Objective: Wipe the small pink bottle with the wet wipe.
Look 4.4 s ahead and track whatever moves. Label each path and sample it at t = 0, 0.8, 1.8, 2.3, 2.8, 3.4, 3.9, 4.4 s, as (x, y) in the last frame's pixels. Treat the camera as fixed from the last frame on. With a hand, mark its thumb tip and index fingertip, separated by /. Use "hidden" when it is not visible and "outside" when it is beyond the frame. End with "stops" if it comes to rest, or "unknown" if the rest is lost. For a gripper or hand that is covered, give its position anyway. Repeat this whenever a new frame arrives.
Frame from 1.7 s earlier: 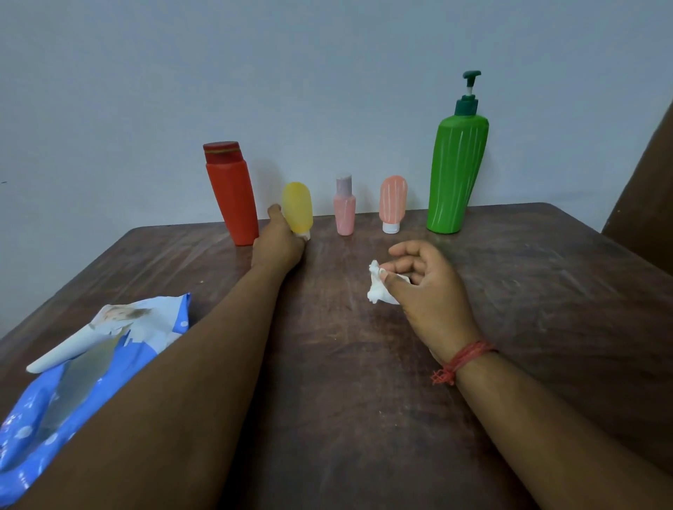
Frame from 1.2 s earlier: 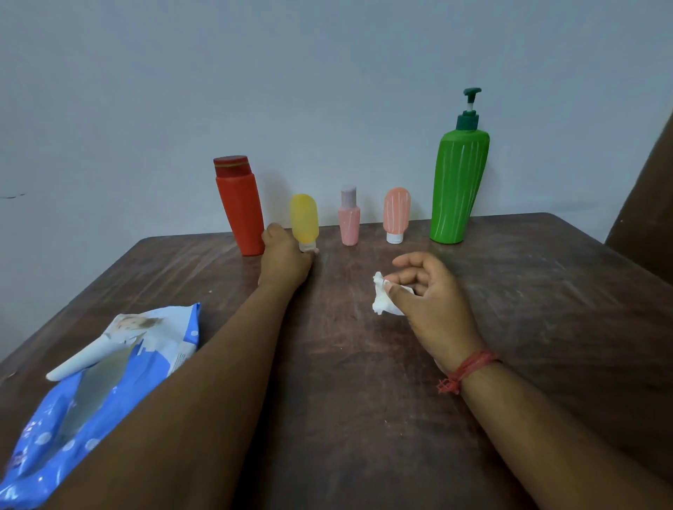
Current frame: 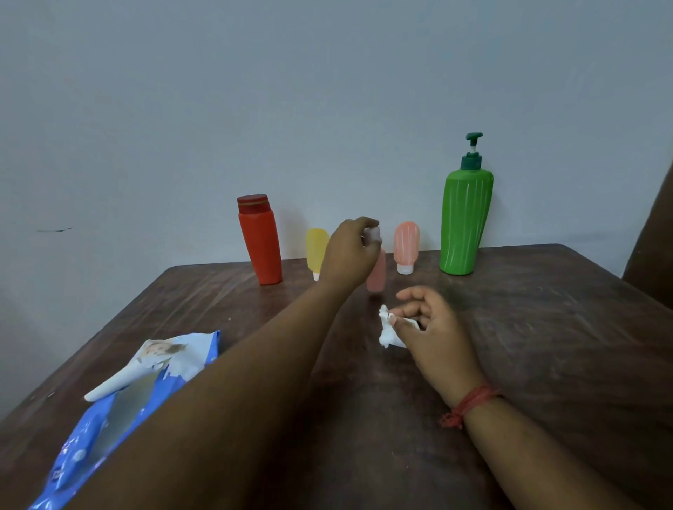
small pink bottle with pale cap: (375, 263) (324, 365) (342, 375) (344, 368) (344, 366) (328, 357) (326, 358) (331, 361)
crumpled white wet wipe: (392, 329) (385, 338) (370, 329) (386, 320) (387, 326) (355, 342) stops
left hand: (373, 235)/(375, 226) (336, 312)/(349, 308) (360, 332)/(375, 307) (353, 327)/(357, 296) (357, 324)/(369, 313) (336, 312)/(345, 304) (335, 313)/(344, 307) (344, 315)/(348, 303)
right hand: (391, 316)/(397, 298) (379, 336)/(372, 329) (377, 333)/(367, 326) (379, 326)/(380, 312) (366, 336)/(376, 315) (358, 346)/(349, 337) (359, 341)/(355, 340) (360, 340)/(355, 337)

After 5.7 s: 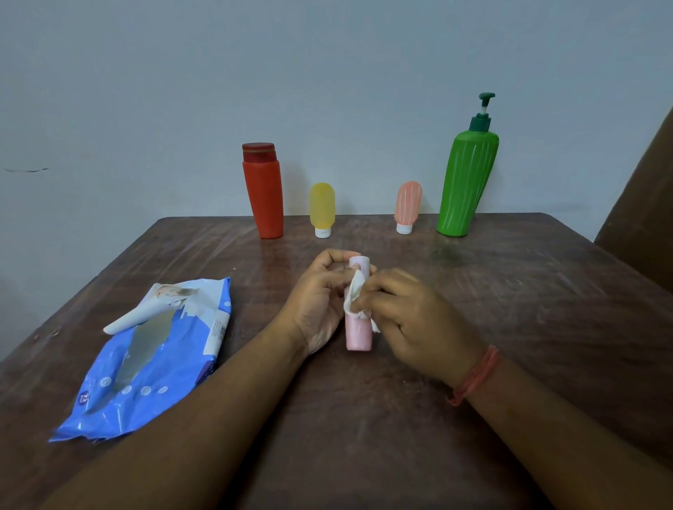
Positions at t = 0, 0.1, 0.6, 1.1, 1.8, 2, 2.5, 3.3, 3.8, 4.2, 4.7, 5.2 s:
small pink bottle with pale cap: (359, 306) (359, 306) (350, 305) (356, 302) (349, 295) (345, 289) (352, 292) (355, 304) (356, 300) stops
crumpled white wet wipe: (356, 295) (366, 281) (369, 303) (375, 299) (376, 324) (375, 314) (383, 310) (358, 302) (354, 317) (352, 331) (368, 294) (377, 301)
left hand: (359, 277)/(362, 259) (359, 270)/(363, 259) (353, 267)/(362, 260) (351, 264)/(358, 260) (339, 259)/(348, 252) (334, 253)/(342, 248) (341, 256)/(347, 250) (364, 264)/(346, 260) (368, 264)/(348, 262) (362, 266)/(346, 264) (351, 266)/(349, 264) (346, 263)/(352, 260)
right hand: (377, 303)/(355, 304) (385, 295)/(361, 291) (378, 306)/(363, 303) (376, 301)/(367, 295) (372, 319)/(372, 316) (368, 309)/(368, 304) (378, 306)/(369, 302) (363, 304)/(348, 301) (366, 327)/(350, 332) (364, 339)/(353, 348) (380, 306)/(363, 303) (379, 309)/(371, 303)

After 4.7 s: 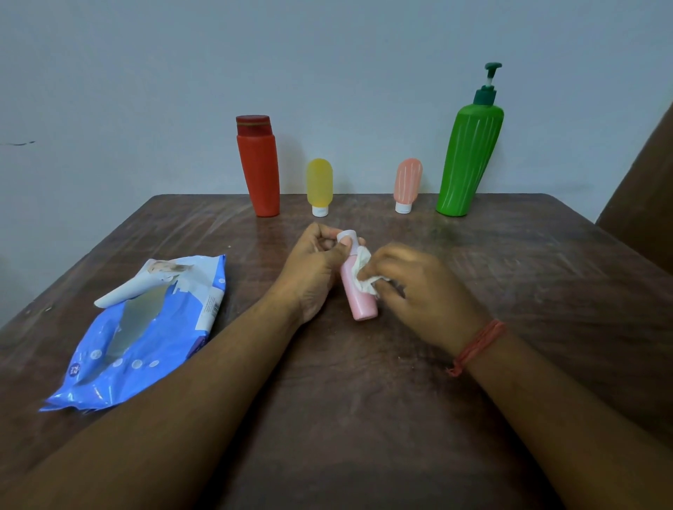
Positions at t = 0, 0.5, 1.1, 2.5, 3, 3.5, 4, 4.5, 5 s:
small pink bottle with pale cap: (354, 278) (352, 275) (352, 276) (359, 278) (353, 271) (381, 281) (378, 280) (369, 279) (357, 261)
crumpled white wet wipe: (365, 271) (373, 279) (369, 303) (380, 266) (379, 291) (379, 241) (387, 243) (388, 262) (386, 266)
left hand: (348, 243)/(346, 242) (343, 240)/(349, 237) (345, 239)/(352, 235) (349, 242)/(354, 237) (345, 233)/(347, 224) (362, 245)/(364, 238) (361, 244)/(363, 238) (353, 244)/(354, 236) (333, 237)/(340, 220)
right hand: (376, 283)/(360, 280) (376, 286)/(368, 280) (368, 307)/(362, 307) (367, 268)/(374, 267) (368, 290)/(377, 285) (386, 252)/(373, 228) (389, 249)/(379, 239) (380, 266)/(377, 260) (379, 270)/(374, 260)

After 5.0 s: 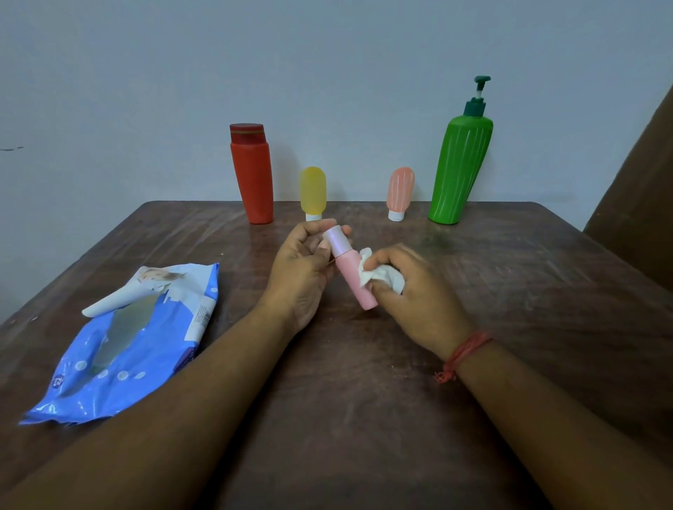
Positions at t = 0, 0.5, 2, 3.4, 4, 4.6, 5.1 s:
small pink bottle with pale cap: (351, 269) (337, 282) (348, 279) (342, 280) (332, 277) (353, 282) (343, 279)
crumpled white wet wipe: (380, 274) (373, 249) (365, 274) (365, 294) (341, 321) (372, 268) (369, 301)
left hand: (327, 245)/(334, 228) (332, 244)/(345, 231) (338, 239)/(330, 222) (331, 247)/(324, 226) (321, 242)/(315, 228) (335, 244)/(330, 230) (329, 240)/(320, 231)
right hand: (373, 278)/(368, 268) (384, 253)/(371, 237) (359, 269)/(349, 260) (374, 294)/(357, 290) (352, 310)/(337, 312) (368, 270)/(366, 265) (363, 294)/(366, 289)

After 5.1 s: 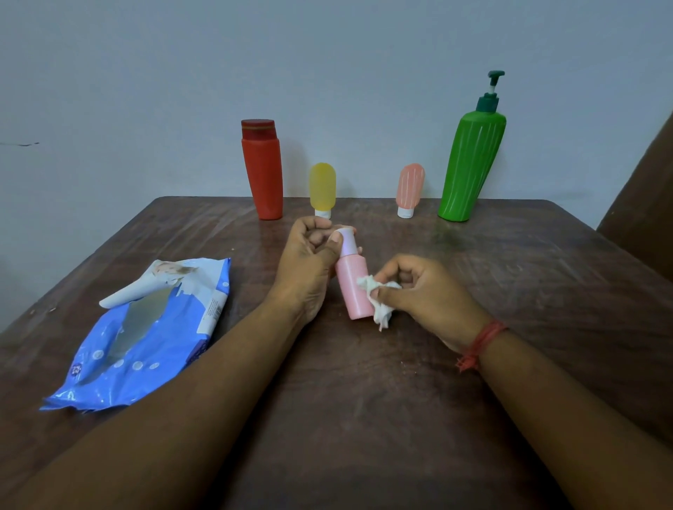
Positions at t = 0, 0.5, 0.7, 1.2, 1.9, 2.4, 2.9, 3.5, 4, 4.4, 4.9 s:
small pink bottle with pale cap: (352, 276) (357, 273) (371, 280) (365, 281) (355, 276) (364, 279) (351, 262) (348, 248) (386, 278) (367, 256) (347, 247)
crumpled white wet wipe: (379, 298) (388, 291) (374, 273) (349, 272) (380, 282) (385, 272) (379, 287) (363, 274) (389, 241) (373, 248) (372, 247)
left hand: (339, 236)/(331, 228) (339, 236)/(333, 234) (351, 241)/(345, 237) (356, 236)/(341, 228) (341, 238)/(334, 226) (349, 241)/(345, 230) (329, 230)/(324, 219) (345, 238)/(363, 235) (386, 257)/(408, 253) (358, 242)/(382, 232) (340, 232)/(366, 238)
right hand: (372, 291)/(376, 285) (379, 287)/(381, 280) (384, 271)/(369, 261) (361, 269)/(356, 274) (378, 279)/(369, 277) (376, 269)/(380, 266) (366, 285)/(372, 268) (374, 267)/(366, 261) (404, 230)/(399, 232) (392, 248)/(383, 244) (391, 258)/(384, 251)

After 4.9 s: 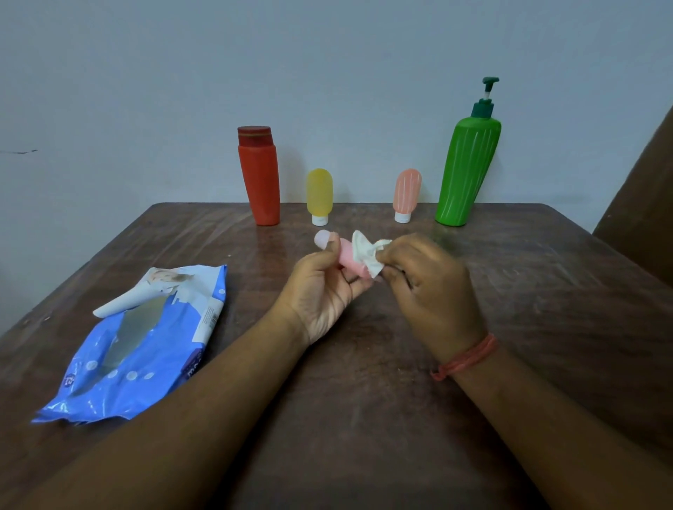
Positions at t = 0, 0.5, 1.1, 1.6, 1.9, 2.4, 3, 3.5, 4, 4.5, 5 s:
small pink bottle with pale cap: (344, 253) (345, 246) (349, 248) (372, 261) (374, 266) (374, 266) (374, 268) (372, 268) (370, 236) (368, 204) (368, 196)
crumpled white wet wipe: (368, 253) (363, 263) (373, 259) (389, 249) (396, 256) (399, 259) (428, 251) (443, 245) (447, 244) (438, 240) (436, 238)
left hand: (336, 238)/(362, 244) (335, 233)/(354, 243) (339, 231)/(360, 240) (362, 256)/(378, 235) (364, 257)/(378, 234) (364, 260)/(377, 253) (355, 266)/(369, 259) (390, 304)/(350, 269) (382, 264)/(356, 243) (378, 227)/(356, 215) (376, 217)/(356, 207)
right hand: (387, 265)/(381, 258) (391, 261)/(379, 260) (400, 262)/(394, 255) (395, 255)/(390, 241) (391, 263)/(389, 243) (395, 265)/(390, 244) (426, 253)/(427, 237) (442, 246)/(443, 234) (446, 244)/(446, 232) (436, 240)/(436, 235) (433, 238)/(435, 232)

